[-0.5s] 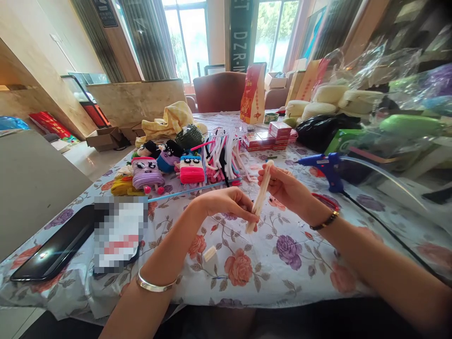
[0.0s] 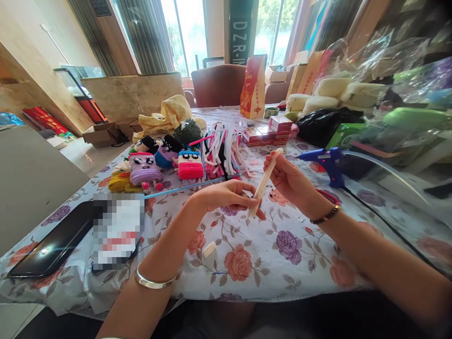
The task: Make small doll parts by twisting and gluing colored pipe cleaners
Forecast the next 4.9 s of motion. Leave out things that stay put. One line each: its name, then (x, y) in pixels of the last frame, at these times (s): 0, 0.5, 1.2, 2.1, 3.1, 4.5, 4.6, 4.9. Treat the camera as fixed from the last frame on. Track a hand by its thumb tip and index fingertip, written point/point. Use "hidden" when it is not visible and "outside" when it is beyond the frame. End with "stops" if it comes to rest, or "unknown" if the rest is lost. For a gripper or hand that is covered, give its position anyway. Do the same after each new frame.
long cream pipe cleaner: (263, 184) (267, 177) (268, 176) (267, 177) (264, 179) (256, 155) (259, 155) (260, 155)
left hand: (266, 204)/(263, 208) (263, 201)/(260, 201) (262, 199)/(258, 200) (262, 197)/(257, 198) (260, 197)/(260, 206) (261, 186)/(257, 187) stops
right hand: (277, 153)/(272, 156) (286, 144)/(275, 151) (284, 148)/(278, 152) (284, 150)/(282, 152) (277, 153)/(273, 156) (254, 174)/(256, 174) stops

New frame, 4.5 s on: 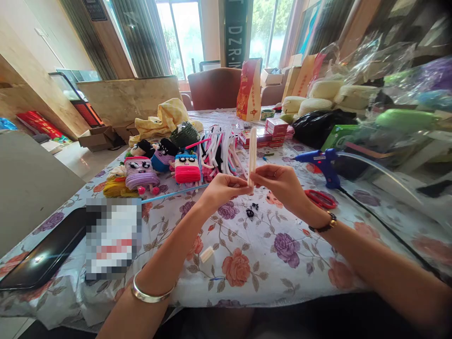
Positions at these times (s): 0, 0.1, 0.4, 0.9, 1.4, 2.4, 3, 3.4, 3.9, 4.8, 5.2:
long cream pipe cleaner: (252, 158) (255, 158) (256, 158) (257, 156) (265, 171) (269, 183) stops
left hand: (258, 189)/(254, 190) (257, 187)/(254, 189) (257, 187)/(254, 189) (257, 187)/(255, 190) (261, 204)/(260, 205) (259, 216)/(257, 218) (258, 214)/(256, 217) (258, 213)/(257, 215) (259, 214)/(256, 216) (260, 216)/(261, 217) (259, 214)/(257, 217)
right hand: (251, 177)/(253, 177) (251, 178)/(254, 177) (250, 178)/(254, 178) (250, 179)/(254, 179) (274, 151)/(268, 162) (283, 145)/(284, 153) (285, 144)/(280, 153) (281, 142)/(280, 154) (282, 144)/(274, 153) (278, 150)/(278, 155) (277, 151)/(279, 153)

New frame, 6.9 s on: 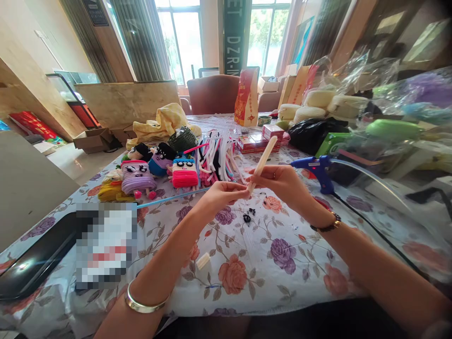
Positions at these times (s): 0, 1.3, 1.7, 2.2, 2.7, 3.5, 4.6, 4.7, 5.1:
long cream pipe cleaner: (261, 164) (259, 170) (259, 169) (258, 168) (258, 168) (257, 167) (248, 169) (244, 167) (237, 163)
red-handled scissors: (320, 203) (320, 203) (320, 203) (320, 203) (320, 203) (320, 203) (320, 203) (320, 203) (307, 206)
left hand: (253, 191)/(252, 192) (251, 190)/(243, 184) (254, 193)/(248, 189) (255, 196)/(246, 184) (257, 197)/(248, 181) (254, 195)/(246, 179) (251, 196)/(242, 179) (248, 194)/(238, 180) (243, 189)/(239, 183)
right hand: (250, 178)/(248, 176) (251, 177)/(252, 180) (250, 179)/(253, 182) (250, 181)/(251, 182) (250, 181)/(253, 182) (248, 188)/(252, 185) (256, 171)/(252, 178) (266, 167)/(266, 176) (306, 204)/(316, 202)

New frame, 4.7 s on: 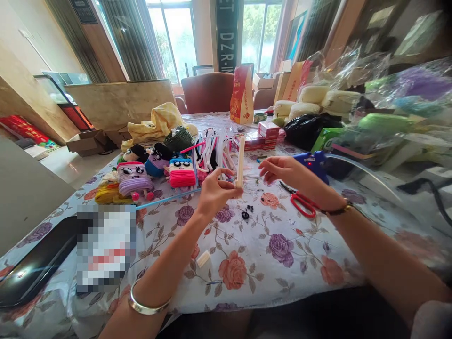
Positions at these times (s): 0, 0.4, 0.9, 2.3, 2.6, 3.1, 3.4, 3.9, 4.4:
long cream pipe cleaner: (240, 165) (234, 161) (232, 160) (229, 161) (232, 160) (239, 159) stops
red-handled scissors: (301, 202) (303, 201) (302, 199) (281, 177) (277, 177) (267, 187) stops
left hand: (245, 192)/(235, 178) (240, 187)/(236, 181) (238, 185)/(236, 177) (234, 184)/(223, 185) (236, 185)/(221, 185) (244, 188)/(223, 183) stops
right hand: (262, 164)/(263, 174) (302, 199)/(312, 197) (298, 198)/(308, 197) (275, 183)/(281, 175) (268, 185)/(286, 179) (255, 193)/(274, 192) (252, 195)/(271, 195) (252, 194)/(269, 200) (252, 195)/(268, 201)

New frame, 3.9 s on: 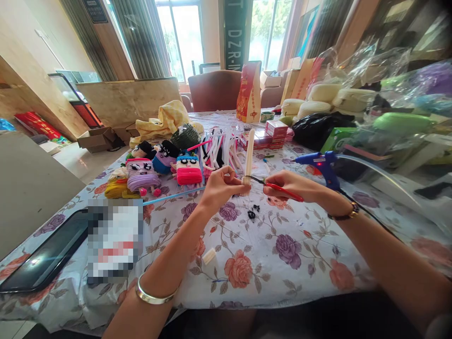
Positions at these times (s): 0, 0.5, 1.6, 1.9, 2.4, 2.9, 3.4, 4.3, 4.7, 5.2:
long cream pipe cleaner: (249, 159) (249, 160) (245, 163) (240, 165) (226, 167) (221, 172) (216, 182) (222, 187) (231, 191) (240, 192)
red-handled scissors: (275, 187) (274, 188) (269, 191) (263, 193) (250, 189) (247, 187) (243, 182) (280, 238) stops
left hand: (254, 188)/(230, 181) (252, 188)/(230, 181) (251, 190)/(228, 181) (244, 191)/(219, 182) (231, 187)/(208, 179) (225, 186)/(204, 178) (223, 184)/(201, 177) (230, 192)/(211, 183) (239, 198)/(221, 188) (249, 198)/(230, 190)
right hand: (260, 192)/(276, 199) (260, 193)/(276, 200) (255, 194)/(275, 204) (246, 195)/(269, 206) (233, 189)/(258, 200) (232, 187)/(253, 196) (231, 182)/(252, 191) (278, 239)/(291, 238) (245, 214)/(246, 204) (237, 204)/(237, 195)

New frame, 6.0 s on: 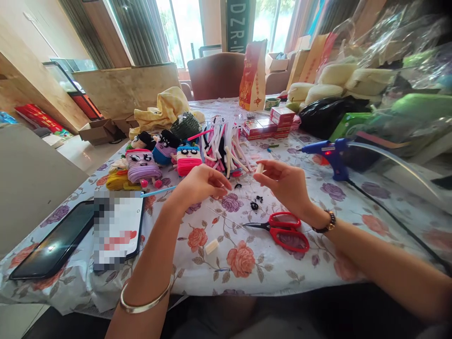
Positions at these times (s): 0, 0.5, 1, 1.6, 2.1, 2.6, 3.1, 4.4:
small folded cream pipe cleaner piece: (212, 247) (212, 245) (214, 217) (215, 191) (215, 191) (215, 191) (215, 191) hidden
left hand: (227, 195)/(232, 192) (215, 243)/(215, 240) (212, 220)/(210, 228) (213, 184)/(216, 187) (224, 177)/(222, 174) (229, 185)/(229, 178) (230, 185)/(225, 175) (250, 188)/(241, 176)
right hand: (251, 175)/(254, 165) (250, 177)/(251, 170) (251, 178)/(250, 171) (249, 179)/(249, 170) (249, 180)/(249, 171) (250, 177)/(251, 168) (250, 178)/(250, 169) (242, 198)/(239, 181)

